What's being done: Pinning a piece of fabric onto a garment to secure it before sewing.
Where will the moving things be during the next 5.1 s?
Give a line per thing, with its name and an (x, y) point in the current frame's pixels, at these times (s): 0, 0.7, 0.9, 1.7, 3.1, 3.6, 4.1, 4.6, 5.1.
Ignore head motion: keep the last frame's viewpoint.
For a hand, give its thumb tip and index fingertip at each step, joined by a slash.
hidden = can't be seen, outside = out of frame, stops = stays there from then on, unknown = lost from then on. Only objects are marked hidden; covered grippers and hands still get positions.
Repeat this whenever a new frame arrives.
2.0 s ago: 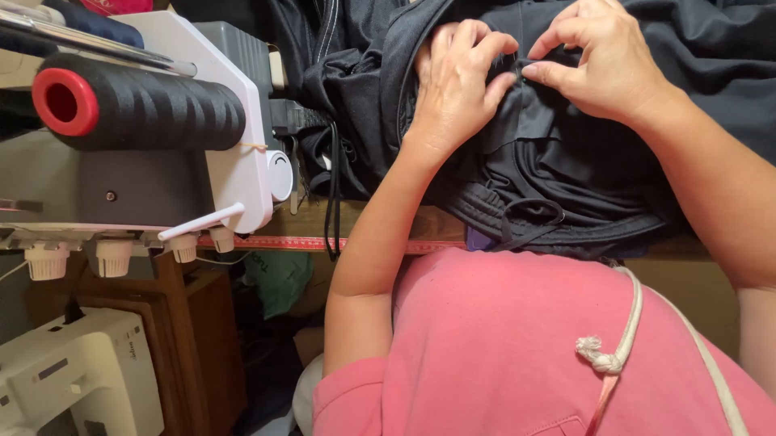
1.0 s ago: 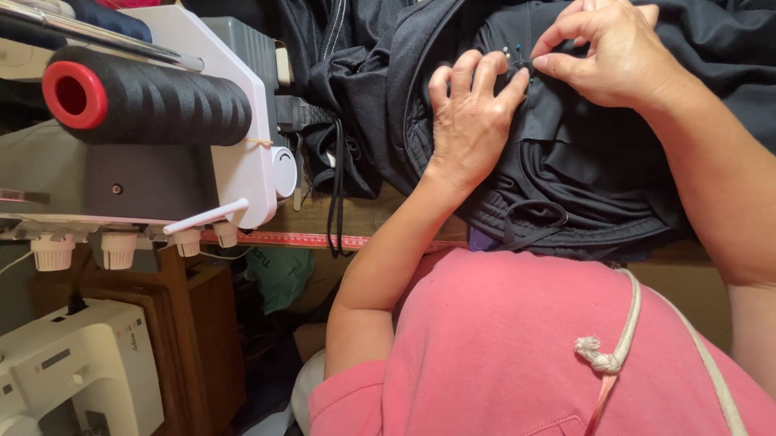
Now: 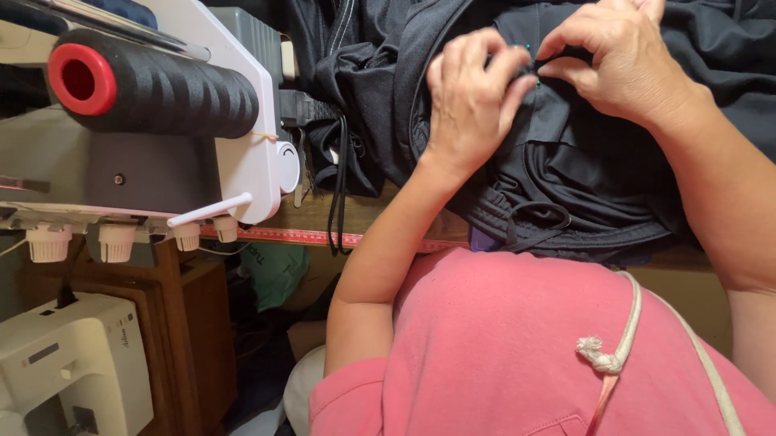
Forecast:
dark gray fabric piece: (552, 107) (550, 107) (549, 107) (548, 107) (567, 105) (569, 103) (561, 103) stops
left hand: (533, 81)/(523, 59) (527, 79)/(526, 37) (529, 75)/(528, 43) (530, 58)/(522, 56) (547, 105)/(538, 67) stops
right hand: (545, 68)/(547, 59) (543, 71)/(546, 56) (540, 63)/(548, 57) (540, 63)/(549, 54) (543, 57)/(555, 49) (547, 52)/(554, 45) unknown

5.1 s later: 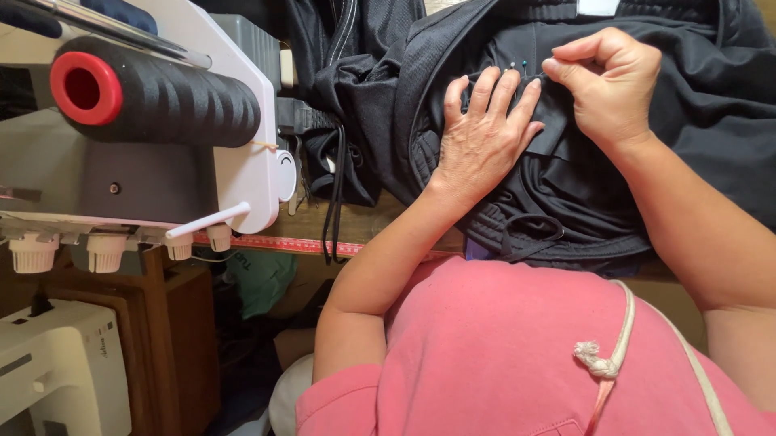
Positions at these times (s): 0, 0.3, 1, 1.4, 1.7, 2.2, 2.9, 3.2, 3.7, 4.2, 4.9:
dark gray fabric piece: (558, 121) (558, 121) (558, 121) (535, 127) (541, 125) (562, 125) stops
ball-head sewing pin: (540, 76) (537, 76) (527, 80) (527, 81) (534, 79) (536, 74) (535, 72) (534, 69) (530, 70) (527, 81) (522, 77)
left hand: (539, 123)/(532, 84) (538, 124)/(534, 85) (537, 123)/(532, 82) (519, 26)/(500, 19) (531, 31)/(518, 17) (541, 115)/(536, 88) (544, 118)/(535, 84) (541, 120)/(536, 83) (543, 124)/(535, 85) (538, 125)/(530, 91) (526, 127)/(529, 90)
right hand: (544, 58)/(559, 52) (544, 59)/(555, 58) (540, 65)/(535, 79) (539, 66)/(537, 78) (542, 62)/(547, 73) (536, 57)/(551, 61) (531, 57)/(545, 48) (539, 50)/(539, 45) (537, 60)/(534, 62) (525, 65)/(529, 67) (522, 69)/(537, 65)

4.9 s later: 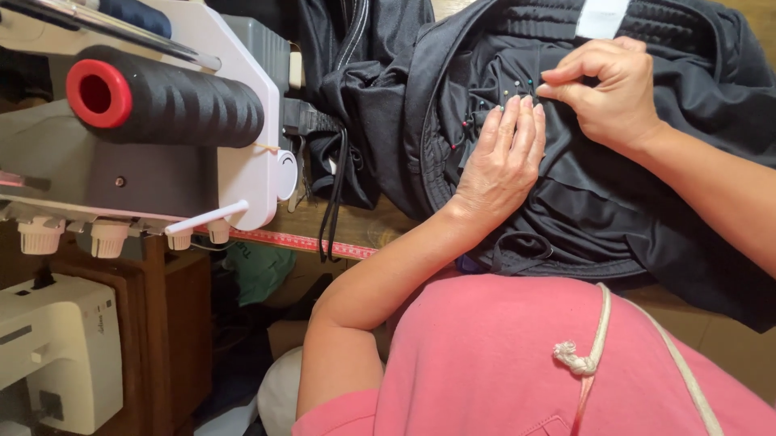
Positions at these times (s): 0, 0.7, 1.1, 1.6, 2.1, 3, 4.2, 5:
dark gray fabric piece: (567, 148) (567, 148) (572, 152) (571, 155) (570, 152) (570, 148) (557, 153) (577, 168)
ball-head sewing pin: (535, 94) (540, 100) (548, 100) (544, 106) (546, 104) (544, 115) (537, 99) (537, 99)
left hand: (534, 145)/(541, 109) (546, 146)/(537, 117) (544, 127)/(531, 125) (539, 130)/(530, 118) (541, 132)/(533, 125) (532, 129)/(528, 127) (533, 146)/(529, 112) (504, 205)/(547, 181)
right hand: (535, 87)/(550, 84) (548, 91)/(549, 89) (555, 89)/(553, 90) (550, 93)/(552, 98) (547, 99)/(554, 95) (553, 115)/(548, 107) (576, 125)/(585, 89) (600, 259)/(595, 232)

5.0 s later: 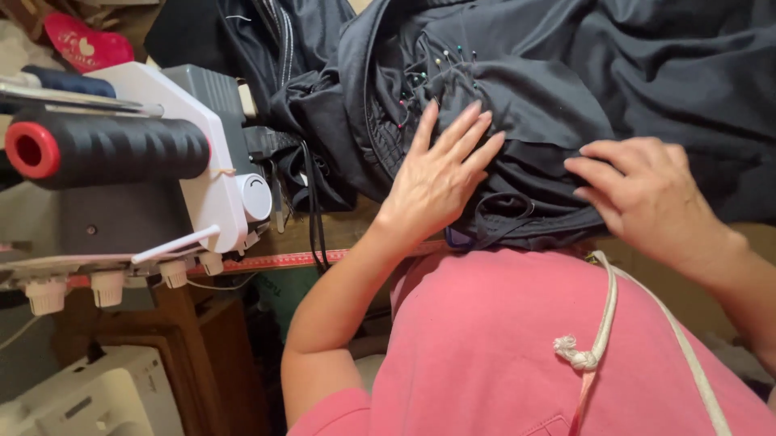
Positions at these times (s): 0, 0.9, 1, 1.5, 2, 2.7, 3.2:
black track pants: (527, 121) (527, 121) (527, 121) (527, 121) (509, 122) (519, 103) (523, 105)
dark gray fabric piece: (521, 103) (517, 92) (525, 98) (489, 88) (495, 86) (518, 92) (523, 95)
left hand: (472, 165)/(504, 128) (504, 142)/(520, 124) (503, 118)/(511, 80) (477, 160)/(464, 134) (466, 126)/(481, 109) (486, 63)/(487, 48) (485, 54)/(488, 47)
right hand: (586, 192)/(571, 166) (562, 129)/(564, 112) (560, 98)/(560, 76) (489, 135)/(499, 104) (493, 133)/(496, 128) (552, 95)/(560, 91) (558, 97)/(570, 85)

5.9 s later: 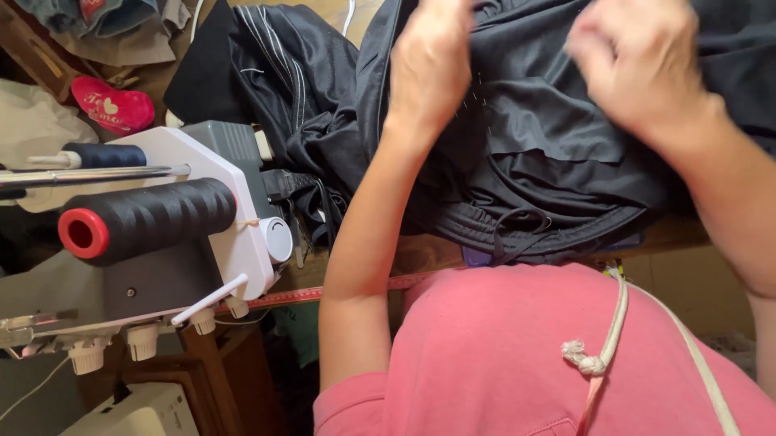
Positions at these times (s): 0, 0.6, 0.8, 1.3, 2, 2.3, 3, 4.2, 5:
black track pants: (533, 133) (541, 143) (543, 142) (549, 144) (548, 148) (545, 152) (536, 154) (531, 149) (531, 149)
dark gray fabric piece: (536, 117) (547, 122) (551, 123) (556, 125) (561, 124) (561, 129) (532, 126) stops
left hand: (457, 37)/(469, 23) (518, 133)/(510, 83) (521, 132)/(507, 86) (531, 113)/(535, 107) (546, 137)/(567, 92) (536, 149)/(569, 92) (544, 182)/(572, 178) (510, 150)/(526, 148) (500, 118)/(508, 114)
right hand: (555, 63)/(563, 65) (601, 152)/(621, 130) (609, 161)/(626, 152) (609, 197)/(615, 177) (638, 165)/(644, 172) (633, 192)/(634, 185) (637, 159)/(638, 153) (632, 159)/(627, 158) (589, 150)/(596, 146)

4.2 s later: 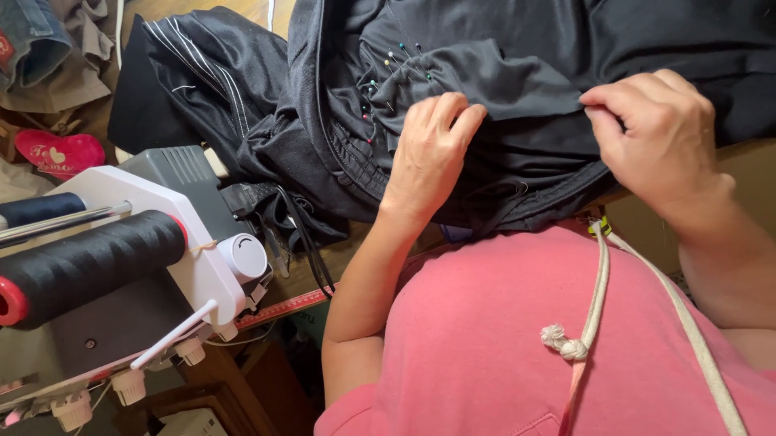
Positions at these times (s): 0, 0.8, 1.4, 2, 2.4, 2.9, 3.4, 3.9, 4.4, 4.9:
left hand: (463, 117)/(478, 112) (441, 87)/(448, 81) (445, 113)/(435, 118) (439, 41)/(444, 45) (448, 36)/(442, 39) (467, 41)/(448, 38) (464, 39)/(449, 39) (457, 42)/(446, 27) (435, 40)/(435, 28) (476, 95)/(451, 58)
right hand: (596, 99)/(590, 100) (547, 99)/(553, 95) (512, 65)/(521, 63) (503, 58)/(513, 55) (516, 49)/(521, 54) (514, 49)/(529, 54) (485, 51)/(490, 40) (492, 37)/(500, 37) (490, 40)/(499, 42) (487, 41)/(496, 43)

